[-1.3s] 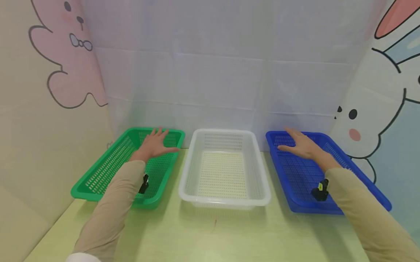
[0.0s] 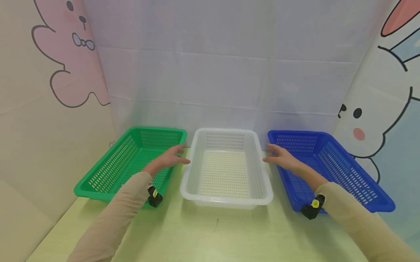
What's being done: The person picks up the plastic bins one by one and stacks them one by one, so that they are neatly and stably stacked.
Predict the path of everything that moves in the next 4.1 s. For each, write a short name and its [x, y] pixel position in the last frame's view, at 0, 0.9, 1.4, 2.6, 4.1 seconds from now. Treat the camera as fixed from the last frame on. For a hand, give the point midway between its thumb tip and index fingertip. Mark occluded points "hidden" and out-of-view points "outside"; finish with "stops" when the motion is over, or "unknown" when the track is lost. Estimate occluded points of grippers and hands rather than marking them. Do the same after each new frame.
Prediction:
white plastic basket: [226, 168] [226, 168] [226, 168] [217, 157] [170, 131]
left hand: [187, 152] [190, 162] [190, 164] [180, 151] [123, 129]
right hand: [264, 152] [259, 164] [262, 164] [259, 154] [215, 134]

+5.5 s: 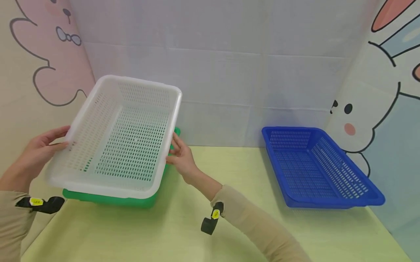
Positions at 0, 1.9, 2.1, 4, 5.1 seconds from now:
white plastic basket: [123, 138] [130, 164] [130, 164] [145, 164] [177, 163]
green plastic basket: [115, 200] [115, 200] [115, 200] [131, 203] [168, 200]
left hand: [71, 133] [74, 154] [76, 160] [101, 168] [136, 166]
right hand: [167, 143] [171, 159] [171, 162] [179, 168] [213, 167]

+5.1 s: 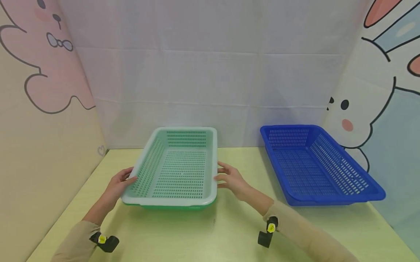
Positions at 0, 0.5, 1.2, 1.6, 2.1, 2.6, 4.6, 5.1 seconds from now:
left hand: [135, 172] [139, 172] [148, 162] [191, 150] [238, 151] [266, 160] [281, 174] [276, 170]
right hand: [214, 169] [219, 169] [241, 162] [276, 153] [321, 151] [346, 155] [358, 167] unknown

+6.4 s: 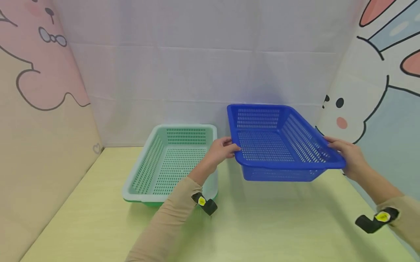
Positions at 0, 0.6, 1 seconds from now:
blue plastic basket: [276, 142] [257, 137] hidden
left hand: [237, 144] [214, 135] unknown
right hand: [325, 141] [306, 136] unknown

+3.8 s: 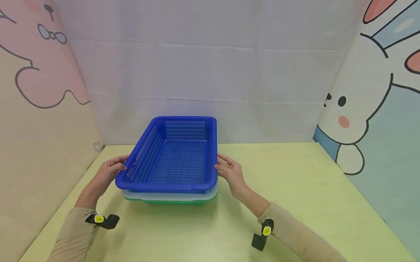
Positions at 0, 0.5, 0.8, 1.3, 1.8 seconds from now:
left hand: [127, 162] [127, 161] [128, 160] [135, 158] unknown

